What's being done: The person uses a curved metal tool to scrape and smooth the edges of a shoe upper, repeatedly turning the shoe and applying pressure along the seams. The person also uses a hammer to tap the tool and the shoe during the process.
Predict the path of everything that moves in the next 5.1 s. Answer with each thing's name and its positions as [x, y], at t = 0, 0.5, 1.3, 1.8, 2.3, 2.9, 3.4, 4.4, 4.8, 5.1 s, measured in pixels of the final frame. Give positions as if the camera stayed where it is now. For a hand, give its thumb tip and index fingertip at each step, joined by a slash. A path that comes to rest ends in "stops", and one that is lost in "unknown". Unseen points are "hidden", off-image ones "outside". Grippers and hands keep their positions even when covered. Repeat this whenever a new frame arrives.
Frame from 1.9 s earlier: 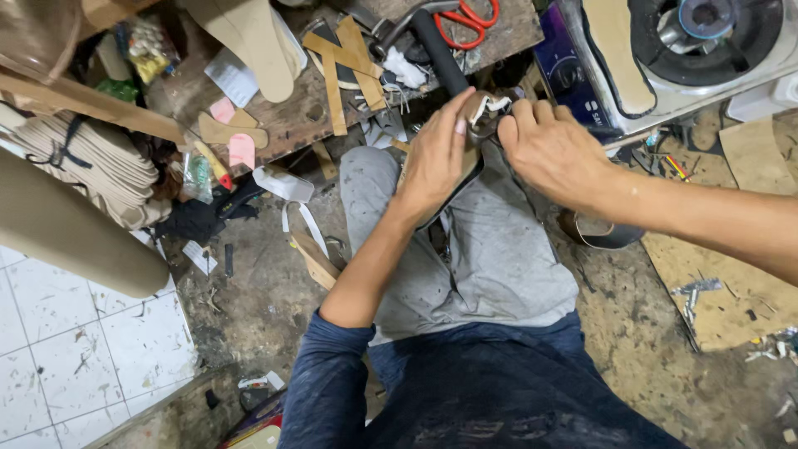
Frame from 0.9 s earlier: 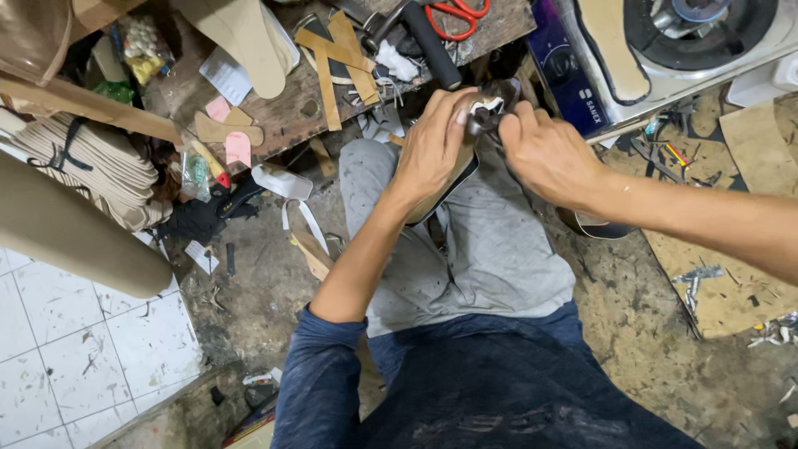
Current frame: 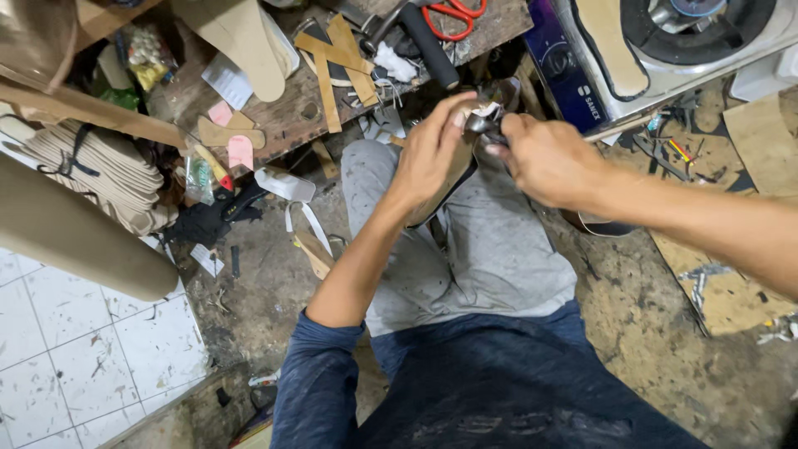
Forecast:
bronze shoe on a last: [459, 156] [454, 169] [453, 181] [449, 200] [455, 211] [467, 212] stops
metal lasting pincers: [496, 135] [501, 138] [506, 156] [508, 313] stops
black-handled curved hammer: [426, 41] [426, 41] [426, 41] [426, 41] [445, 38] [675, 217] [498, 167] [479, 197] [483, 184] [481, 215]
left hand: [457, 117]/[468, 95] [457, 123]/[470, 102] [472, 132]/[487, 116] [421, 141]/[444, 136] [441, 167]/[456, 148] [458, 174]/[468, 150] [454, 176]/[456, 150] [470, 182]/[462, 141] [464, 178]/[468, 136] [417, 131]/[477, 138]
right hand: [491, 147]/[511, 135] [493, 155]/[511, 153] [498, 176]/[513, 172] [447, 38]/[454, 27] [428, 49]/[439, 3] [585, 223]/[560, 196] [497, 198]/[501, 186] [488, 217]/[503, 190] [480, 210]/[496, 191] [505, 229]/[506, 199]

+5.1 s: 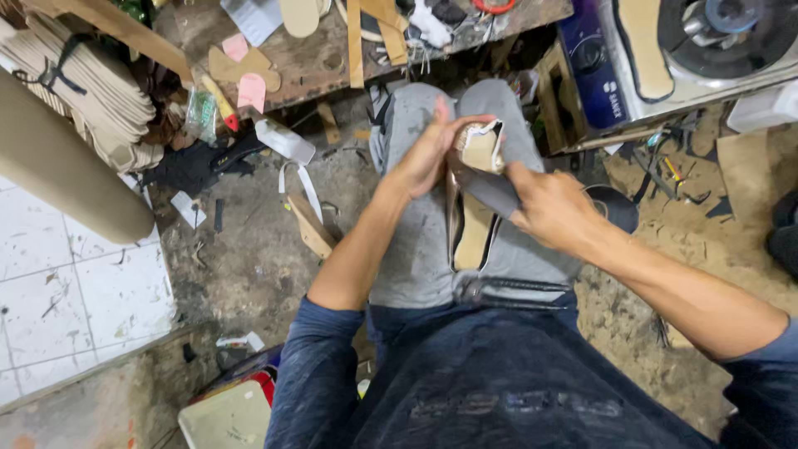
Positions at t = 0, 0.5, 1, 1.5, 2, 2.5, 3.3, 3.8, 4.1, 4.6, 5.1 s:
bronze shoe on a last: [474, 197] [477, 201] [475, 199] [475, 199] [472, 174] [463, 122] [448, 169] [444, 176] [442, 178] [441, 186] [441, 185]
black-handled curved hammer: [493, 193] [535, 215] [521, 168] [564, 168] [629, 123] [572, 131] [571, 140] [769, 216] [569, 145] [541, 168] [555, 162]
left hand: [440, 100]/[496, 119] [439, 103]/[494, 123] [431, 104]/[492, 125] [430, 104]/[487, 124] [470, 163]/[468, 135] [488, 122]/[479, 77] [468, 152]/[460, 120] [469, 154]/[464, 137] [473, 155]/[471, 134] stops
right hand: [512, 212]/[517, 182] [508, 215]/[527, 195] [517, 194]/[531, 181] [525, 181]/[527, 158] [592, 156]/[593, 140] [552, 164]/[555, 128] [536, 159]/[547, 145] [663, 201]/[654, 177] [541, 167]/[549, 145] [520, 183]/[529, 163] [519, 181]/[530, 160]

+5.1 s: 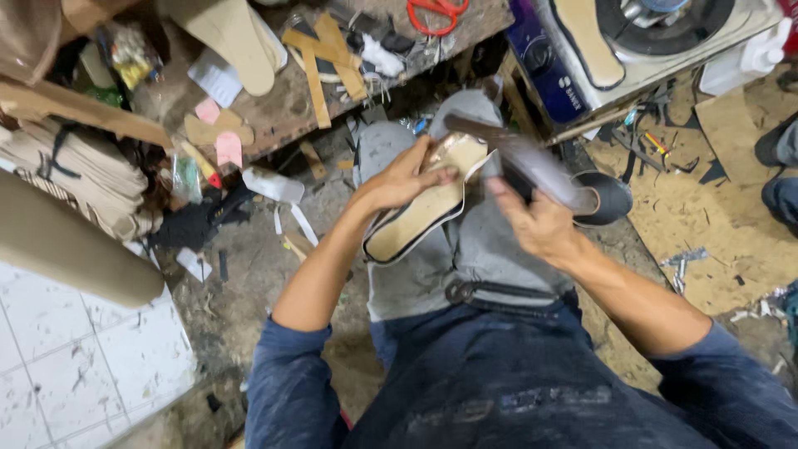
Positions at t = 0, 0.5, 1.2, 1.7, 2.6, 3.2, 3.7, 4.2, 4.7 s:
bronze shoe on a last: [424, 202] [420, 204] [414, 165] [415, 163] [421, 175] [420, 168] [390, 137] [395, 154] [503, 183]
black-handled curved hammer: [521, 165] [497, 169] [516, 149] [519, 138] [492, 144] [502, 132] [409, 28] [390, 38] [390, 38]
left hand: [450, 173]/[441, 149] [453, 173]/[440, 148] [452, 162]/[448, 121] [454, 162]/[449, 122] [446, 156]/[438, 127] [439, 144]/[427, 111] [394, 131]/[359, 109] [381, 153]/[363, 123] [474, 129]/[461, 91]
right hand: [492, 188]/[499, 166] [483, 192]/[484, 171] [501, 170]/[509, 150] [505, 157]/[510, 129] [481, 164]/[487, 145] [488, 153]/[494, 150] [412, 44]/[421, 13] [418, 99]/[418, 100] [554, 202]/[485, 212]

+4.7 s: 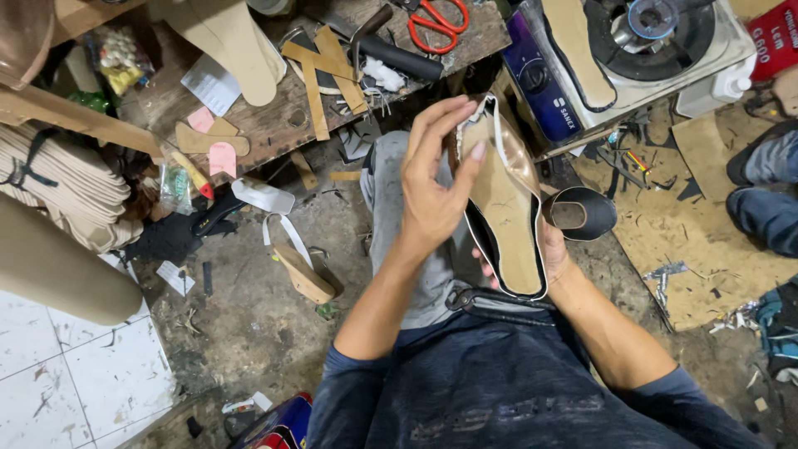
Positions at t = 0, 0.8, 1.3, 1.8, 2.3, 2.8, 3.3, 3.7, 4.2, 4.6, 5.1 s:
bronze shoe on a last: [503, 200] [604, 121] outside [714, 51] [461, 207] [409, 132] [417, 141] [416, 149] [437, 146] [411, 144] [414, 142]
metal lasting pincers: [501, 308] [501, 308] [501, 308] [501, 308] [501, 308] [476, 304] [515, 233] [476, 183] [476, 147] [443, 149] [437, 143]
left hand: [480, 147]/[468, 109] [417, 157]/[413, 141] [424, 172]/[419, 175] [420, 170]/[416, 172] [423, 158]/[430, 131] [415, 128]/[392, 89] [402, 139]/[390, 97] [397, 148]/[405, 107] [421, 141]/[427, 103] [388, 130]/[400, 95] [397, 124]/[407, 92]
right hand: [549, 218]/[481, 227] [644, 153]/[577, 134] [723, 26]/[746, 21] [694, 19]/[695, 12] [498, 219]/[465, 228] [479, 321]/[478, 288] [497, 224]/[480, 239] [468, 197]/[445, 198] [486, 179]/[495, 147] [437, 170]/[452, 151] [457, 166]/[465, 141]

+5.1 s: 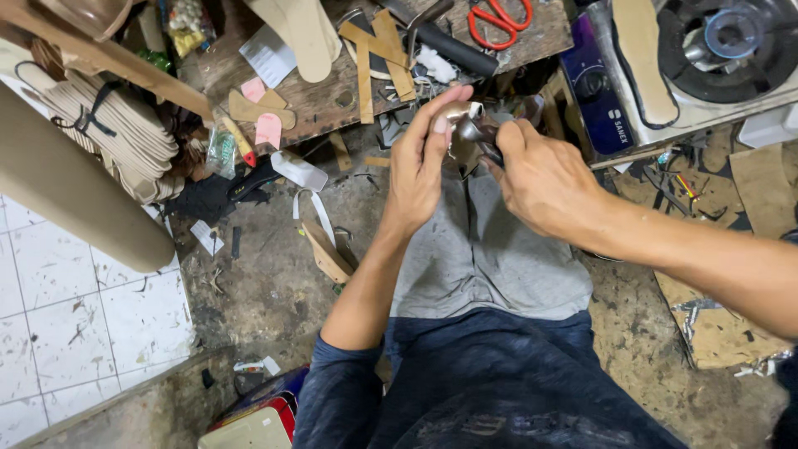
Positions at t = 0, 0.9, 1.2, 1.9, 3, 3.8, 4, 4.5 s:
bronze shoe on a last: [459, 137] [461, 140] [464, 141] [457, 143] [454, 149] [453, 153] stops
metal lasting pincers: [486, 141] [493, 144] [499, 148] [482, 164] [497, 187] [472, 173] [475, 178] [479, 193]
left hand: [445, 117]/[460, 86] [455, 129]/[461, 67] [447, 143]/[460, 70] [449, 134]/[448, 72] [435, 157]/[435, 86] [437, 153]/[437, 93] [436, 157]/[433, 98] [423, 160]/[423, 93]
right hand: [498, 167]/[510, 142] [522, 175]/[518, 155] [512, 174]/[522, 158] [489, 178]/[492, 158] [512, 202]/[503, 188] [494, 195]/[490, 174] [478, 203]/[491, 184] [474, 211]/[484, 194]

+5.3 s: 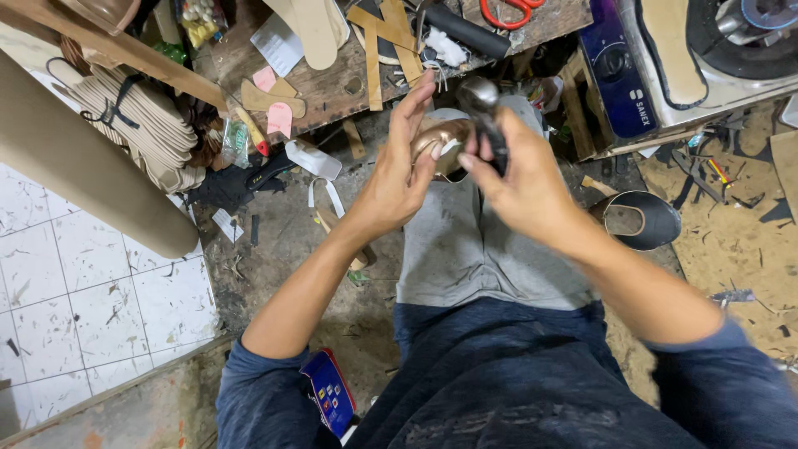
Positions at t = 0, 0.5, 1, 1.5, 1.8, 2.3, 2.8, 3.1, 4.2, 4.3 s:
bronze shoe on a last: [445, 145] [452, 144] [451, 147] [450, 149] [449, 150] [446, 152] [443, 149] [437, 147] [474, 183] [474, 184]
metal lasting pincers: [491, 128] [485, 175] [467, 183] [466, 185] [473, 182] [464, 188] [445, 201] [491, 311] stops
black-handled curved hammer: [461, 29] [461, 29] [461, 29] [461, 29] [461, 29] [461, 29] [461, 29] [461, 29] [533, 62] [588, 88]
left hand: [431, 152]/[429, 82] [437, 157]/[426, 93] [436, 150]/[439, 104] [436, 158]/[432, 104] [429, 162]/[432, 112] [429, 165]/[427, 122] [428, 164]/[431, 138] [417, 163]/[417, 125] [439, 107]/[476, 126] [440, 109]/[475, 129]
right hand: [473, 163]/[483, 148] [491, 204]/[503, 189] [462, 195]/[478, 176] [453, 197]/[463, 180] [467, 202]/[478, 195] [457, 203]/[466, 197] [439, 222]/[450, 214] [480, 311]/[466, 292] [521, 103]/[521, 63] [585, 120]/[577, 114]

